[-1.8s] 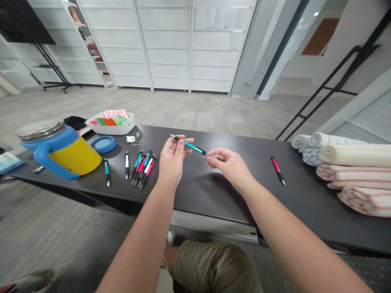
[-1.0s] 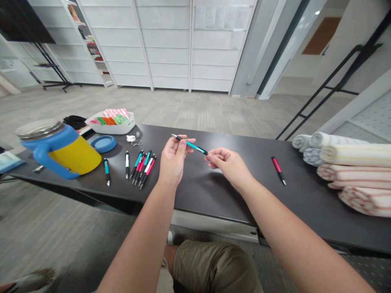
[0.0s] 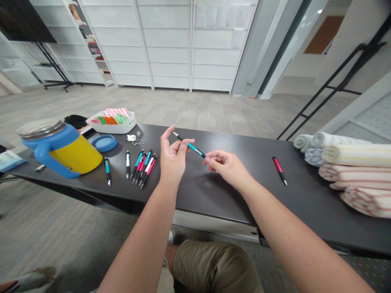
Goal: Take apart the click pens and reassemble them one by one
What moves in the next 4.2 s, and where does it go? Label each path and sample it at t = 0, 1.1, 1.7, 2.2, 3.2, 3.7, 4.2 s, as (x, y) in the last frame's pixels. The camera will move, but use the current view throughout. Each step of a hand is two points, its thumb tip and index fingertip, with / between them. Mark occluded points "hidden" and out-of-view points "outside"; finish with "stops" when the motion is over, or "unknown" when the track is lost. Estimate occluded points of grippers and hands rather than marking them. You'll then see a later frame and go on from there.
left hand: (188, 141)/(174, 128) (188, 141)/(178, 131) (187, 142)/(180, 139) (185, 143)/(178, 141) (188, 142)/(178, 139) stops
right hand: (205, 161)/(205, 160) (205, 159)/(205, 164) (205, 160)/(206, 166) (207, 161)/(206, 161) (210, 160)/(211, 160) (211, 159)/(212, 160) (212, 158)/(213, 159)

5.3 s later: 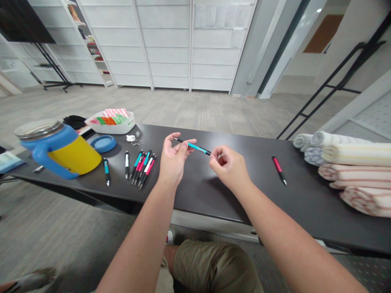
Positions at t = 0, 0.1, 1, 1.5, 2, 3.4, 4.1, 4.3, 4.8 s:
left hand: (190, 142)/(179, 137) (190, 142)/(180, 137) (191, 143)/(181, 135) (191, 142)/(183, 136) (192, 142)/(186, 142) (191, 141)/(190, 141) (194, 144)/(195, 139) (192, 142)/(192, 138) (190, 142)/(191, 138)

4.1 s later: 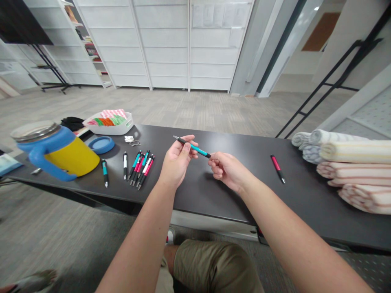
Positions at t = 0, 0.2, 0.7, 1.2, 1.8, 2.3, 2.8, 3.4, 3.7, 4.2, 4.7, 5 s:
teal click pen: (193, 147) (191, 147) (188, 146) (187, 146) (187, 146) (186, 146) (186, 146) (189, 149) (196, 152) (212, 171) (235, 165) (253, 168)
left hand: (192, 144)/(192, 139) (189, 142)/(190, 138) (187, 142)/(188, 138) (186, 142)/(187, 137) (185, 141)/(186, 137) (184, 141)/(185, 137) (185, 142)/(186, 137) (189, 144)/(188, 139) (199, 150)/(199, 146) (209, 184)/(208, 179) (199, 179)/(197, 177) (174, 174)/(171, 172)
right hand: (209, 157)/(215, 162) (209, 155)/(213, 161) (204, 156)/(205, 158) (204, 155)/(206, 161) (206, 153)/(205, 163) (205, 154)/(204, 163) (204, 156)/(205, 166) (201, 161)/(200, 170) (203, 162)/(202, 168) (220, 155)/(218, 156) (232, 163)/(231, 164) (252, 167)/(257, 166)

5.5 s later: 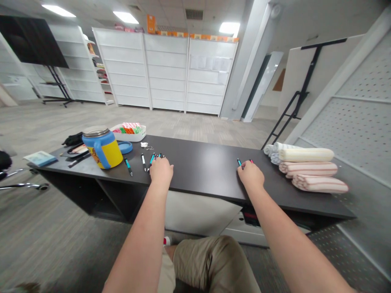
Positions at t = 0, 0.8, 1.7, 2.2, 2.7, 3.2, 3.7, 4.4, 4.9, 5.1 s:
teal click pen: (241, 165) (250, 165) stops
red click pen: hidden hidden (180, 160) (196, 163) (196, 165) stops
left hand: (172, 165)/(166, 165) (166, 165)/(161, 163) (178, 162)/(176, 163) (194, 166)/(194, 165) (197, 168)/(192, 168) stops
right hand: (241, 167)/(243, 168) (249, 166)/(252, 167) (229, 161)/(229, 162) (201, 160)/(202, 170) stops

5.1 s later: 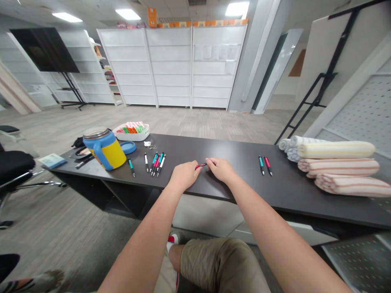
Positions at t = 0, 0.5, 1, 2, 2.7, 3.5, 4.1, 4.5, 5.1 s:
right hand: (206, 160)/(209, 169) (259, 162)/(266, 158) (264, 165)/(267, 163) (208, 155)/(215, 167) (209, 156)/(211, 166) (208, 157)/(211, 166) (209, 160)/(208, 160) stops

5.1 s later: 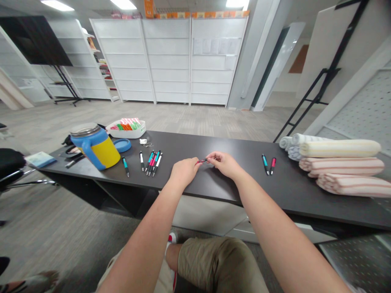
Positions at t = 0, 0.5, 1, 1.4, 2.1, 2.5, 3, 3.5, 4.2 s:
right hand: (207, 160)/(207, 160) (207, 160)/(207, 160) (213, 157)/(212, 156) (217, 157)/(213, 157) (214, 149)/(214, 147) (213, 150)/(214, 150) (212, 148)/(212, 149) (217, 151)/(215, 151) (205, 151)/(208, 165)

